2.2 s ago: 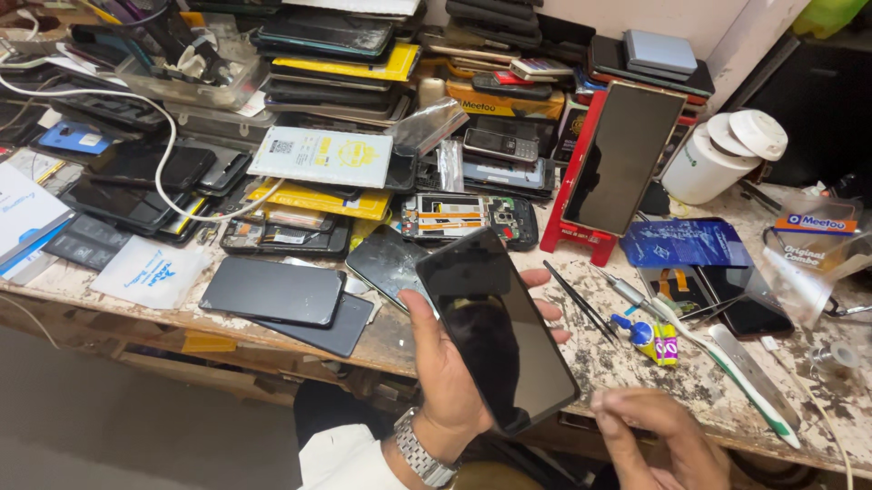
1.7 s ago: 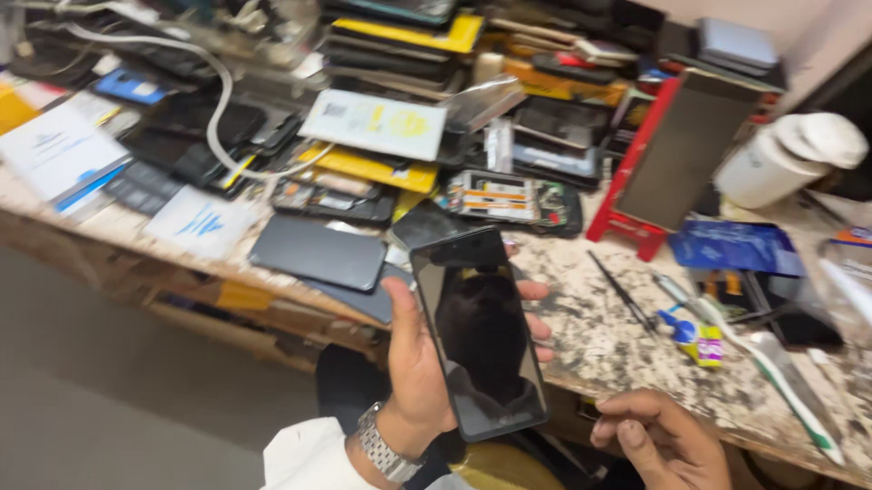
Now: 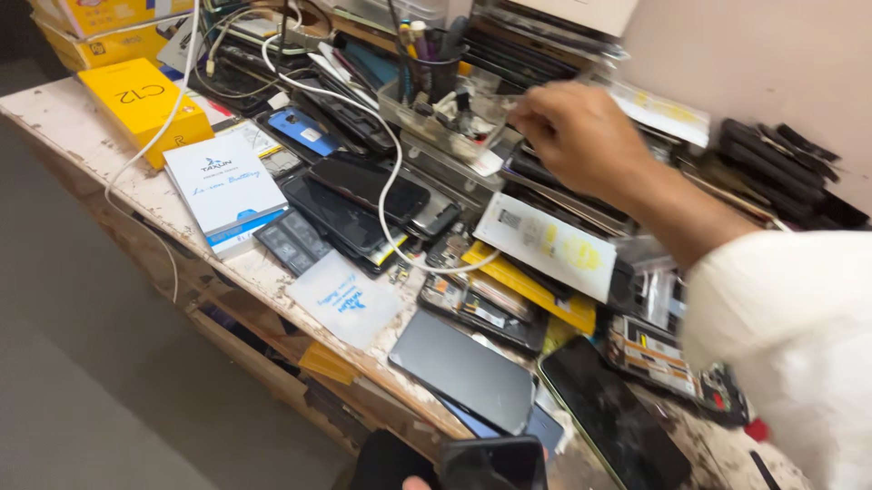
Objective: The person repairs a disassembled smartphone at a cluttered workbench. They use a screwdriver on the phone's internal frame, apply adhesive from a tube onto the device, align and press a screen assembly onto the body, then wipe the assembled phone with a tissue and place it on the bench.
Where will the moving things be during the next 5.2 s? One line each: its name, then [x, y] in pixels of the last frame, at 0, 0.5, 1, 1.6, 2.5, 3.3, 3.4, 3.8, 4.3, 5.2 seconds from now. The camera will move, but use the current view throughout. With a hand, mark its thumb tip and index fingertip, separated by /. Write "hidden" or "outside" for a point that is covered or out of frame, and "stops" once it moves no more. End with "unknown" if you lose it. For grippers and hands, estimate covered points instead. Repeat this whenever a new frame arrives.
black smartphone: [493, 470] [479, 428] [501, 457] [498, 461] outside outside outside [646, 477] outside outside
white tissue: [462, 146] [503, 106] [545, 67] [499, 75] [635, 435] [697, 468] outside outside outside outside
left hand: [405, 427]/[523, 409] [390, 394]/[492, 375] [412, 399]/[528, 394] [412, 429]/[527, 408] [524, 413]/[656, 470] [578, 402]/[715, 479] [582, 396]/[710, 461] [565, 375]/[687, 405] [578, 397]/[702, 404] [577, 435]/[697, 417]
right hand: [525, 127]/[520, 122] [467, 98]/[459, 93] [567, 55]/[567, 55] [522, 50]/[513, 44] outside outside outside outside outside outside

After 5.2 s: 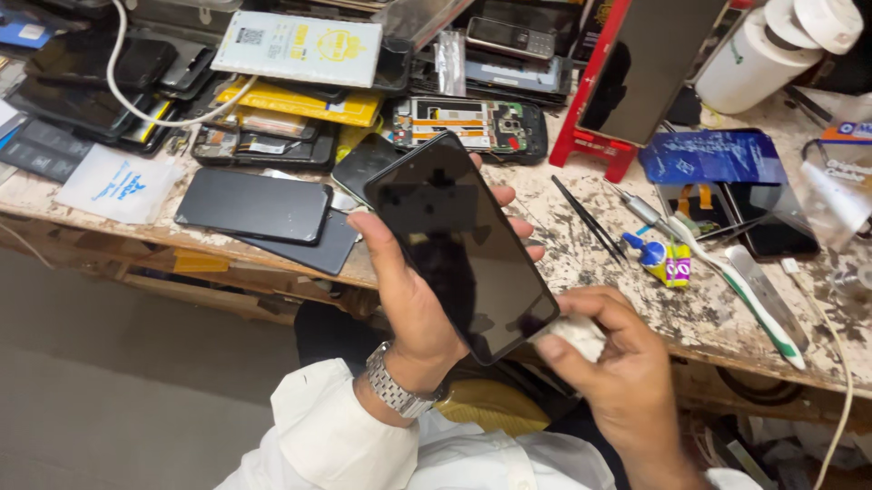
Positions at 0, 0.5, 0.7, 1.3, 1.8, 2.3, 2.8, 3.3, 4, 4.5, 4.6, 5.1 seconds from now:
black smartphone: [461, 248] [470, 261] [469, 255] [476, 261] [474, 260] [476, 261] [488, 264] stops
white tissue: [578, 336] [566, 339] [585, 333] [567, 339] [586, 322] [573, 326] [625, 314] [622, 386] [609, 395] [604, 389] stops
left hand: [350, 216]/[469, 160] [355, 233]/[479, 170] [356, 233]/[483, 167] [368, 234]/[486, 176] [366, 240]/[482, 176] [372, 230]/[484, 177] [381, 232]/[493, 179] [373, 234]/[490, 179] [477, 244]/[492, 180] [484, 248]/[490, 185] [485, 249]/[491, 186] [489, 258]/[498, 194]
right hand: [548, 341]/[552, 314] [563, 301]/[550, 307] [547, 322]/[548, 312] [567, 289]/[552, 311] [531, 300]/[548, 299] [580, 281]/[563, 299] [629, 311]/[640, 294] [611, 351]/[609, 323] [584, 363]/[581, 324] [591, 358]/[581, 317] stops

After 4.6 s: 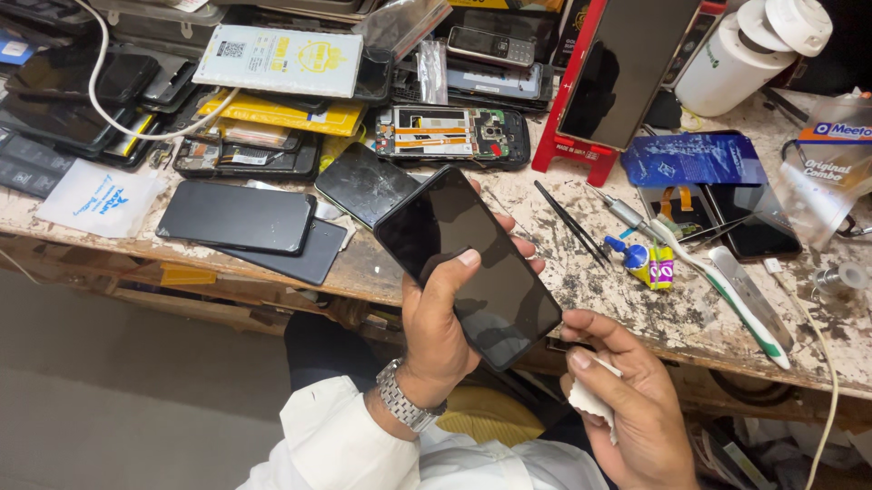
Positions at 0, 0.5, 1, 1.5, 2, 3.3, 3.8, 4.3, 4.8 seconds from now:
black smartphone: [467, 268] [471, 270] [475, 274] [466, 274] [437, 289] [505, 276] [531, 293] [523, 290] [523, 290]
white tissue: [594, 392] [594, 394] [595, 390] [615, 395] [757, 207] [621, 348] [638, 340] [651, 331] [808, 296]
clear black-edged screen protector: hidden [471, 270] [489, 292] [519, 340] [627, 154] [460, 139] stops
left hand: [468, 255]/[474, 192] [473, 264]/[481, 199] [478, 268]/[489, 210] [385, 265]/[480, 202] [355, 260]/[454, 216] [477, 291]/[498, 251] [463, 355]/[472, 325] [469, 359]/[476, 344] [388, 348]/[386, 334]
right hand: [579, 360]/[568, 320] [577, 356]/[567, 323] [577, 342]/[577, 327] [606, 347]/[600, 330] [709, 179]/[716, 169] [555, 374]/[589, 256] [578, 371]/[593, 268] [630, 358]/[627, 301] [863, 300]/[840, 274]

